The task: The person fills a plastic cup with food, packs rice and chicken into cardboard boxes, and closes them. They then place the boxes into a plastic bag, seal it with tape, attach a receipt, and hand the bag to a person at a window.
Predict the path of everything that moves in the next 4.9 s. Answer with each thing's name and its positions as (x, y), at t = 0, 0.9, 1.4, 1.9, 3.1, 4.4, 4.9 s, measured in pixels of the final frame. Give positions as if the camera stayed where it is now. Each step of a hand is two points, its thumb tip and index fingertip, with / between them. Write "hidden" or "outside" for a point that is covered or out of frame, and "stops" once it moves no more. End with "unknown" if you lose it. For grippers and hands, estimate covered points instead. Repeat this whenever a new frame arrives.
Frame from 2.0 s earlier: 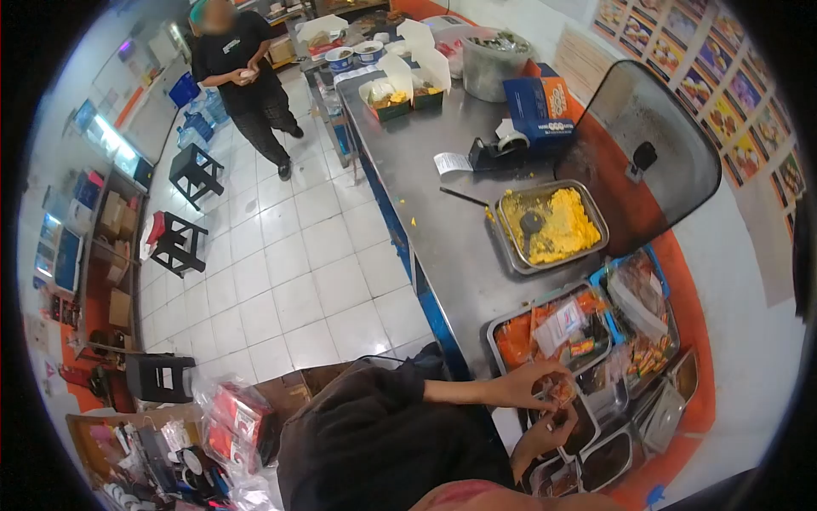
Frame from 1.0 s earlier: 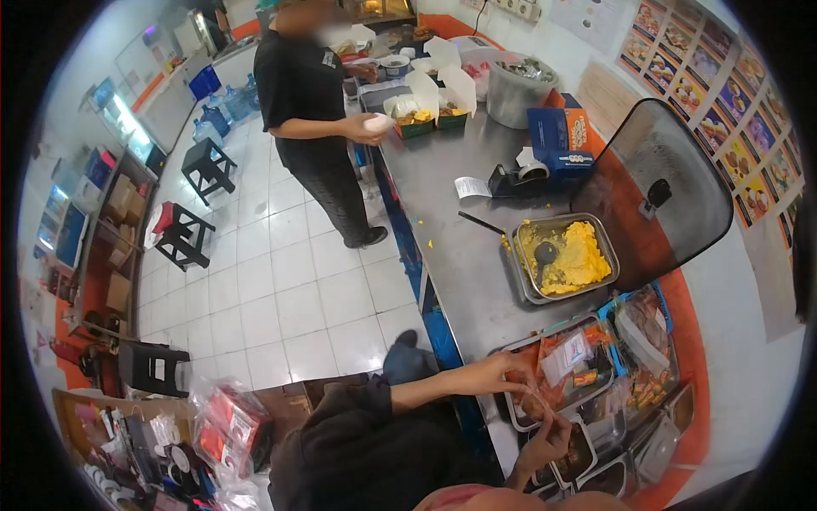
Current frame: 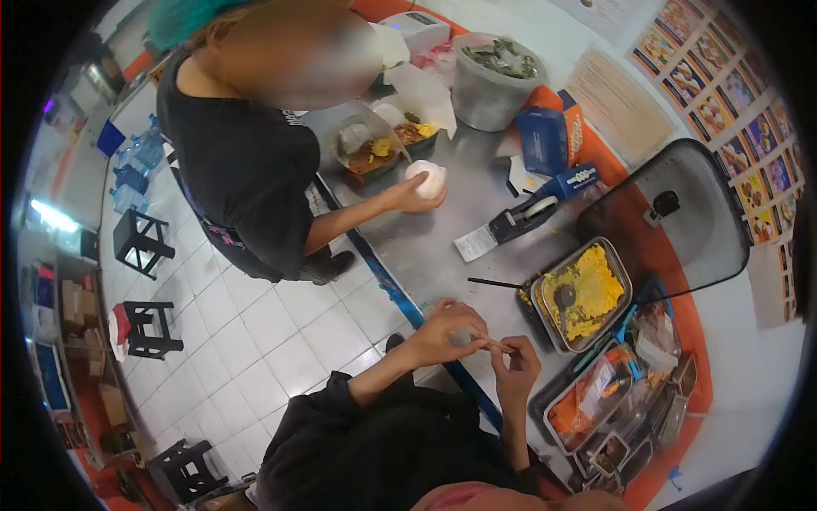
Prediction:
small clear pouch of orange sambal: (486, 344) (429, 276) (349, 128) hidden hidden hidden hidden
small clear pouch of dark sauce: hidden hidden hidden hidden (473, 335) (636, 487) (638, 489)
left hand: (481, 344)/(483, 337) (412, 269)/(406, 255) (331, 235)/(330, 225) (300, 239)/(302, 233) (484, 295)/(487, 302) (607, 413)/(616, 405) (591, 420)/(596, 417)
right hand: (493, 344)/(500, 341) (445, 269)/(453, 270) (345, 119)/(357, 117) (281, 61)/(288, 60) (429, 336)/(441, 327) (645, 489)/(646, 489) (627, 470)/(630, 468)

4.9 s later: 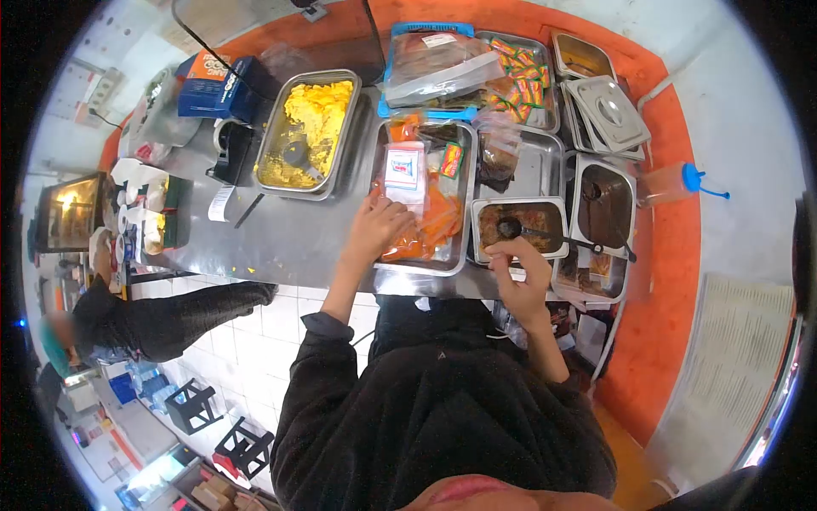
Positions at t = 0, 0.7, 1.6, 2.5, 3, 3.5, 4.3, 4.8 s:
small clear plastic sambal pouch: hidden (397, 217) (343, 287) (354, 285) (437, 284) (433, 274) (463, 268) (418, 266)
black long-handled serving spoon: (536, 234) (536, 234) (536, 234) (536, 234) (536, 234) (528, 234) (517, 249) (506, 240)
left hand: (409, 222)/(409, 214) (396, 222)/(390, 217) (327, 285)/(332, 277) (339, 287)/(334, 291) (434, 304)/(448, 275) (440, 292)/(428, 240) (469, 279)/(464, 234) (425, 275)/(415, 241)
right hand: (497, 251)/(493, 246) (410, 227)/(413, 216) (345, 284)/(345, 278) (365, 281)/(365, 264) (440, 302)/(439, 285) (563, 238)/(563, 234) (542, 261)/(539, 247) (529, 248)/(534, 246)

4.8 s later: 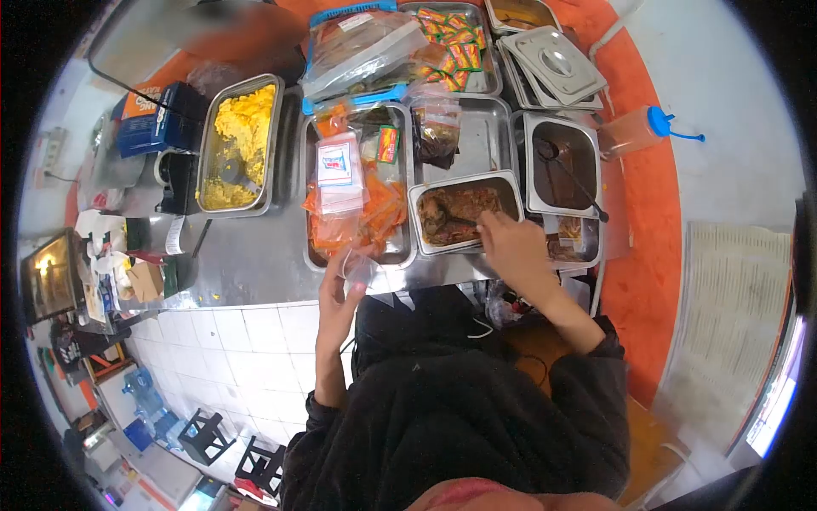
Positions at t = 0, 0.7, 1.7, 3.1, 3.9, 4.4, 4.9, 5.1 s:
small clear plastic sambal pouch: (357, 270) (362, 265) (426, 211) (411, 216) (372, 234) (228, 284) (182, 323) (177, 321)
left hand: (365, 279)/(352, 243) (369, 281)/(357, 242) (422, 238)/(404, 197) (420, 236)/(395, 198) (317, 306)/(280, 270) (176, 345)/(175, 339) (142, 365)/(141, 363) (137, 361)/(137, 360)
right hand: (479, 227)/(486, 224) (479, 244)/(483, 237) (501, 240)/(502, 234) (483, 247)/(481, 237) (343, 275)/(344, 268) (187, 330)/(186, 326) (143, 352)/(142, 349) (139, 347)/(138, 344)

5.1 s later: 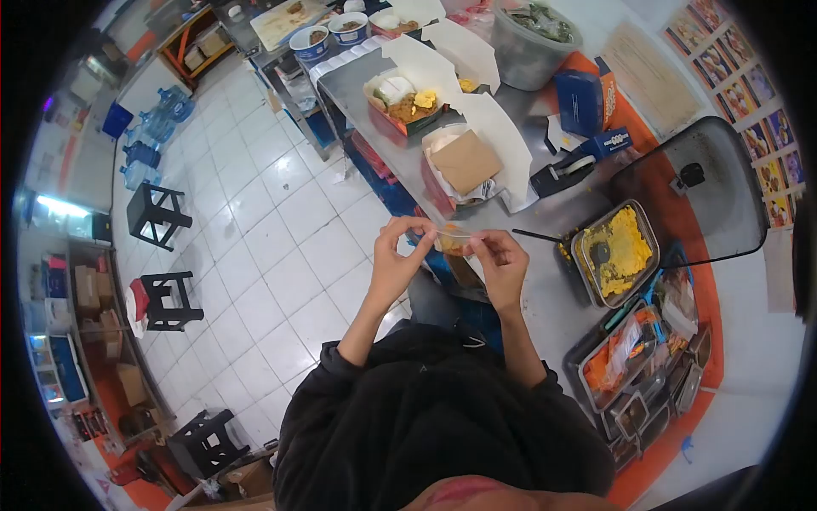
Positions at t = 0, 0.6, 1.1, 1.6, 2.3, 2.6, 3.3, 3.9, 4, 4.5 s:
small clear plastic sambal pouch: (451, 240) (436, 164) (455, 123) (443, 67) stops
red cardboard meal box with rice and chicken: (403, 103) (403, 103) (403, 103) (403, 103) (401, 98) (411, 111) (402, 119) stops
left hand: (434, 229)/(430, 225) (438, 95)/(436, 89) (426, 42)/(429, 32) (359, 56)/(364, 53) (406, 31)/(412, 33) (395, 74)/(410, 68) (378, 80)/(386, 84) (368, 61)/(377, 76) (367, 62)/(377, 75) (373, 83)/(381, 86)
right hand: (473, 239)/(474, 234) (458, 108)/(461, 102) (449, 56)/(456, 51) (406, 35)/(416, 34) (396, 83)/(405, 80) (373, 101)/(381, 92) (409, 103)/(423, 110) (417, 111)/(418, 119) (416, 123)/(423, 133) (424, 118)/(413, 126)

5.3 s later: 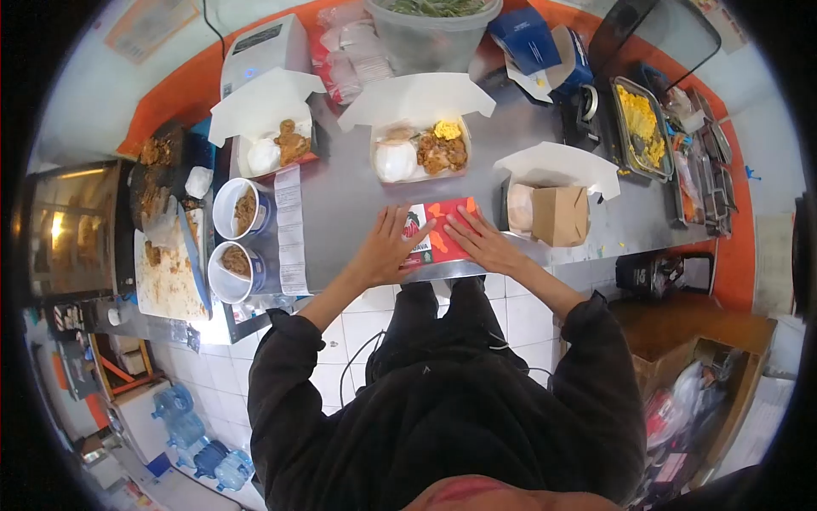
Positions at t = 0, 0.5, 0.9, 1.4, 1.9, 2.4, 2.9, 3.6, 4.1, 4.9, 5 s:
red cardboard meal box with rice and chicken: (437, 233) (415, 232) (407, 236) (400, 240) (419, 234) (427, 231) (426, 249) stops
red cardboard meal box with rice and chicken: (420, 151) (420, 151) (420, 151) (420, 151) (420, 151) (420, 151) (420, 151) (411, 227) stops
strip of clear tape: hidden hidden hidden (590, 147) (495, 244) (430, 248) hidden hidden hidden hidden hidden
left hand: (419, 267)/(433, 217) (439, 267)/(450, 221) (448, 262)/(454, 217) (448, 253)/(443, 209) (443, 256)/(443, 209) (431, 255)/(432, 208) (374, 149)/(371, 153) (357, 239)/(354, 241) (403, 250)/(386, 212) (352, 228)/(359, 221) (357, 235)/(361, 223)
right hand: (464, 259)/(448, 219) (474, 273)/(468, 248) (613, 131)/(611, 134) (593, 146)/(588, 147) (511, 238)/(501, 233) (442, 253)/(435, 237) (463, 139)/(465, 134) (462, 202)/(464, 199) (485, 195)/(478, 178) (465, 188)/(461, 201) (460, 204)/(459, 205)

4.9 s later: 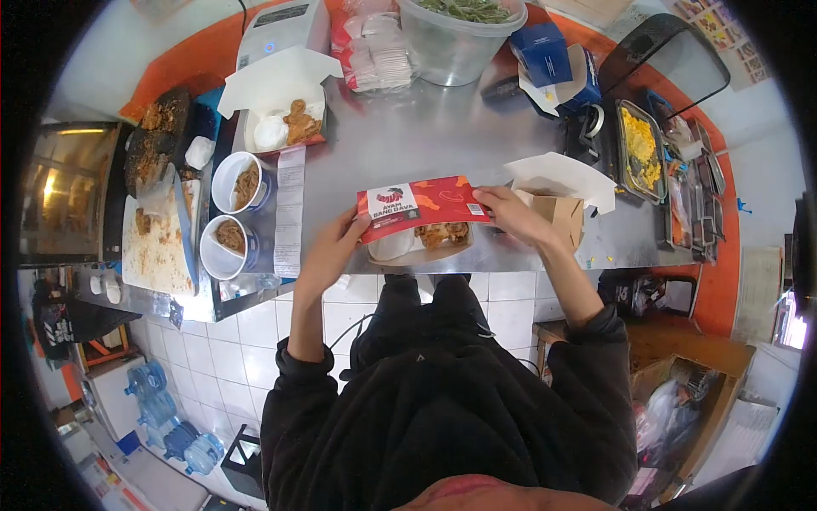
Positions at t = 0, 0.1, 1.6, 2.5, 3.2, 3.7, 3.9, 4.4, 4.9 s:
open meal box holding a brown carton and wrapped rice: (553, 215) (553, 215) (553, 215) (553, 215) (553, 215) (523, 174) (496, 111) stops
strip of clear tape: hidden hidden hidden hidden hidden hidden hidden (592, 156) (589, 180)
left hand: (362, 211)/(367, 206) (365, 219)/(368, 209) (375, 211)/(361, 182) (401, 256)/(407, 196) (418, 247)/(429, 199) (424, 248)/(437, 200) (419, 247)/(433, 198) stops
right hand: (474, 186)/(466, 199) (466, 202)/(463, 203) (456, 224)/(453, 174) (452, 246)/(433, 208) (557, 246)/(582, 229) (525, 197)/(574, 178) (569, 161)/(586, 154) (607, 157)/(602, 154) (593, 170)/(593, 174)

